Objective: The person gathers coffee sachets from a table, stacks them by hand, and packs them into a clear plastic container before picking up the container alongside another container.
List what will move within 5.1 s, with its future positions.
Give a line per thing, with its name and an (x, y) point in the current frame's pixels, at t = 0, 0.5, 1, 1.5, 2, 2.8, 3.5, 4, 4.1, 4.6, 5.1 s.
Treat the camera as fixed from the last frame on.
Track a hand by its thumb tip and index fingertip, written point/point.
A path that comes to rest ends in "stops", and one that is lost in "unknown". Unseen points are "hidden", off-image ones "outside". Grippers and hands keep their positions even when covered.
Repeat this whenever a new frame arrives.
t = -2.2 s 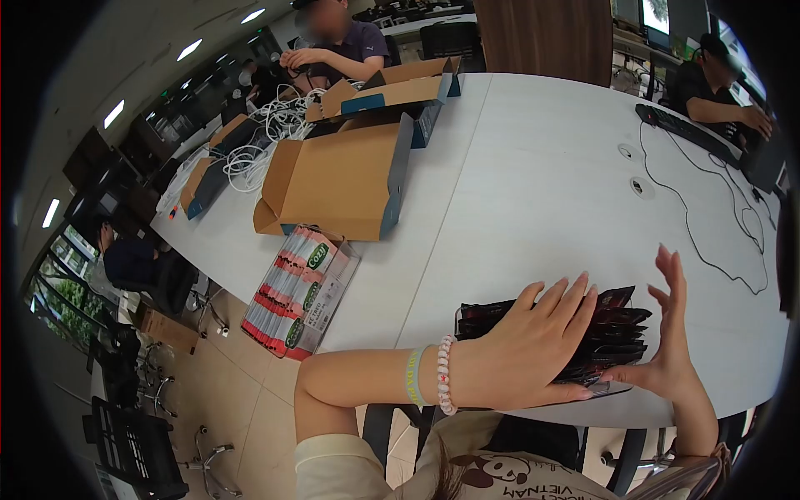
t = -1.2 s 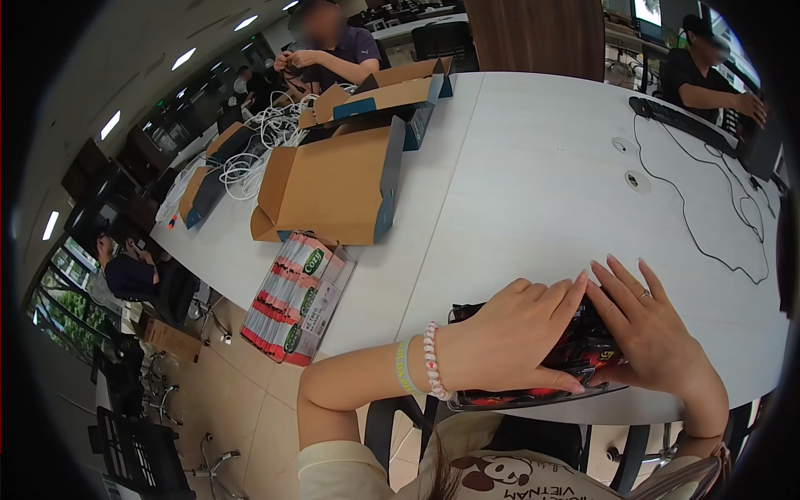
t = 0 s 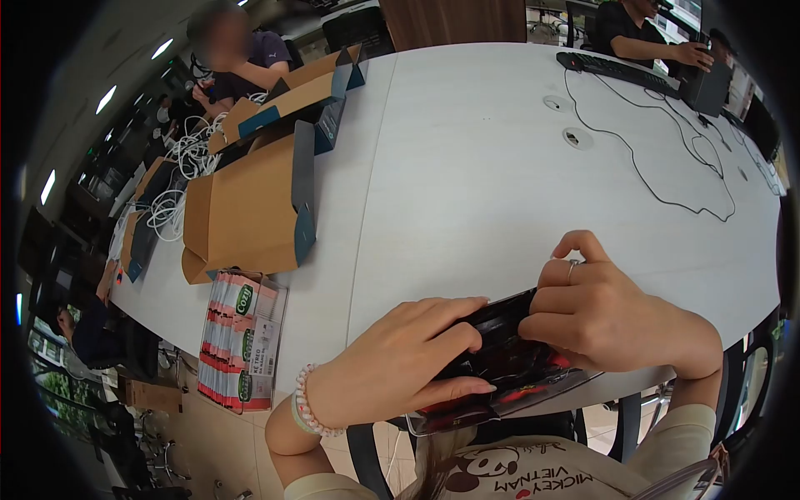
clear plastic container of black and red coffee sachets: (500, 360) (496, 361) (485, 376) (491, 360) (499, 369) (492, 363) (495, 351) (494, 350) (494, 355) (503, 354) (503, 368)
single black and red coffee sachet: hidden hidden hidden hidden hidden hidden (550, 299) (543, 302) (543, 306) (554, 268) (511, 276)
left hand: (483, 392)/(470, 348) (479, 361)/(473, 341) (509, 370)/(496, 308) (536, 394)/(545, 328) (492, 440)/(457, 326) (467, 417)/(455, 328) (524, 439)/(500, 335) (514, 429)/(488, 333) (510, 433)/(483, 335) (526, 424)/(481, 337) (488, 369)/(472, 343)
right hand: (552, 341)/(540, 332) (548, 342)/(553, 331) (531, 405)/(517, 304) (552, 408)/(551, 289) (558, 387)/(540, 277) (513, 407)/(490, 311) (566, 287)/(559, 269) (575, 285)/(562, 276) (572, 283)/(563, 279) (583, 242)/(579, 232) (560, 251)/(552, 232)

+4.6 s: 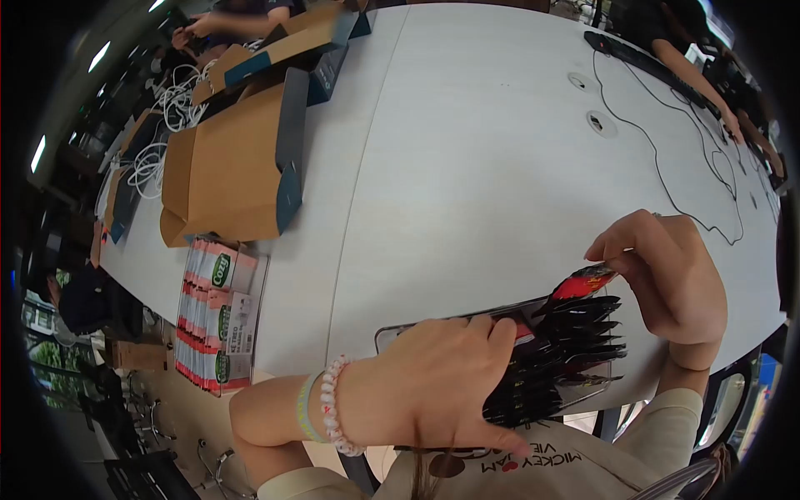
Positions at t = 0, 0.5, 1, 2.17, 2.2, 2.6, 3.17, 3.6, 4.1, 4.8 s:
clear plastic container of black and red coffee sachets: (506, 369) (503, 376) (497, 380) (496, 376) (498, 377) (485, 383) (487, 381) (502, 373) (499, 372) (498, 358)
single black and red coffee sachet: (580, 286) (538, 300) (522, 327) (479, 337) (479, 336) (487, 329) (491, 327) hidden hidden hidden
left hand: (521, 448)/(483, 344) (488, 386)/(473, 353) (481, 365)/(470, 349) (468, 365)/(476, 359) (469, 365)/(475, 359) (481, 354)/(473, 342) (480, 346)/(488, 320) (491, 353)/(485, 331) (508, 449)/(514, 319) (511, 425)/(520, 345)
right hand: (616, 261)/(619, 254) (598, 276)/(601, 261) (569, 321)/(548, 305) (515, 343)/(516, 328) (511, 342)/(512, 327) (523, 332)/(529, 313) (511, 323)/(526, 309) (588, 363)/(578, 308) (588, 410)/(570, 321) (575, 387)/(553, 332)

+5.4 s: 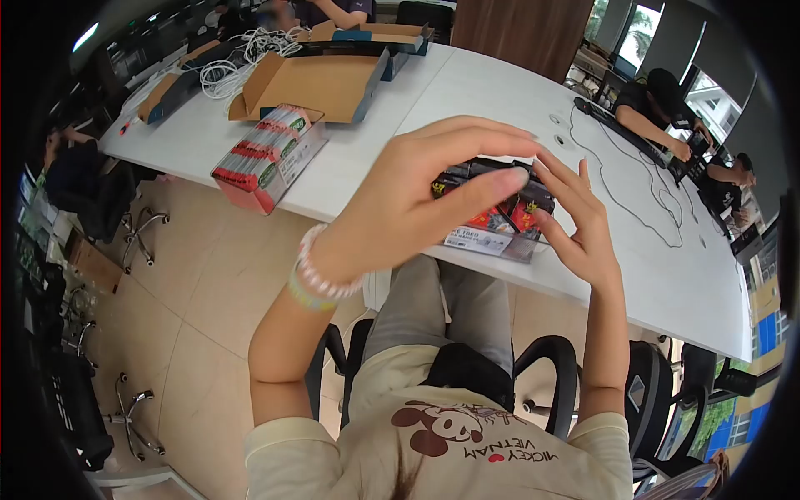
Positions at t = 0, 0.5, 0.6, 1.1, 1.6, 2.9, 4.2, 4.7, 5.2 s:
right hand: (536, 218)/(533, 162) (487, 202)/(475, 179) (500, 191)/(493, 174) (512, 211)/(518, 197) (507, 217)/(506, 182) (446, 197)/(489, 147) (458, 203)/(486, 141) (497, 216)/(507, 199) (547, 199)/(559, 183)

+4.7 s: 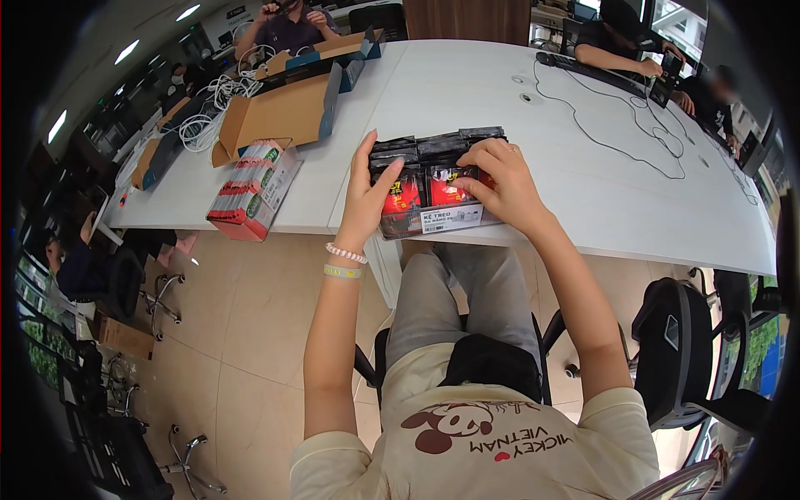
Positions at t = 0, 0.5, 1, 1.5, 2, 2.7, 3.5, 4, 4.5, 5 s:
clear plastic container of black and red coffee sachets: (438, 185) (444, 174) (438, 173) (420, 140) (436, 154) (444, 162) (386, 158) (377, 168) (374, 165) (371, 161)
clear plastic container of pink Cozy tea sachets: (254, 190) (254, 190) (254, 190) (254, 190) (253, 189) (263, 216) (321, 205) (317, 199) (317, 199) (322, 211)
left hand: (394, 161)/(376, 136) (365, 178)/(361, 157) (413, 205)/(360, 156) (433, 184)/(360, 157) (304, 172)/(272, 162) (203, 216)/(197, 213) (267, 191)/(256, 194) (293, 195)/(270, 188) (279, 196)/(271, 196) (291, 217)/(255, 197)
right hand: (460, 184)/(465, 166) (507, 154)/(517, 136) (523, 146)/(513, 139) (500, 163)/(519, 143) (470, 170)/(475, 152) (473, 164)/(476, 147) (401, 140)/(389, 126) (396, 148)/(381, 140) (393, 147)/(380, 139) (390, 142)/(376, 135)

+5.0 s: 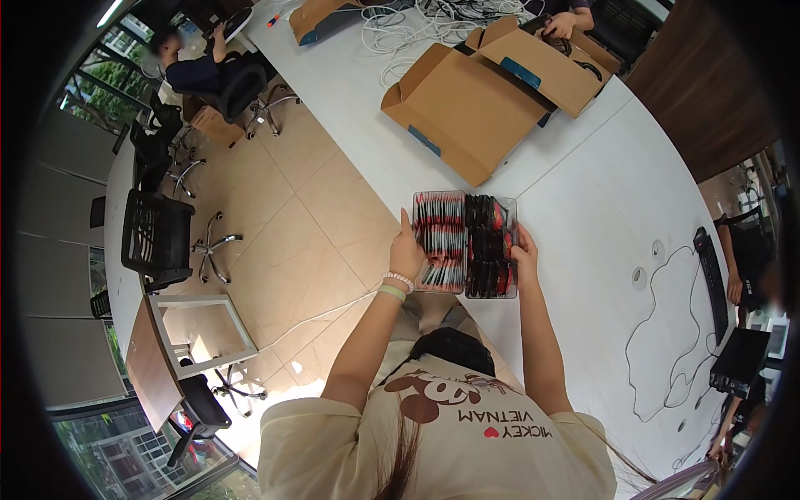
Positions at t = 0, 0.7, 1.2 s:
left hand: (414, 245)/(399, 209) (425, 233)/(420, 221) (394, 224)/(404, 223)

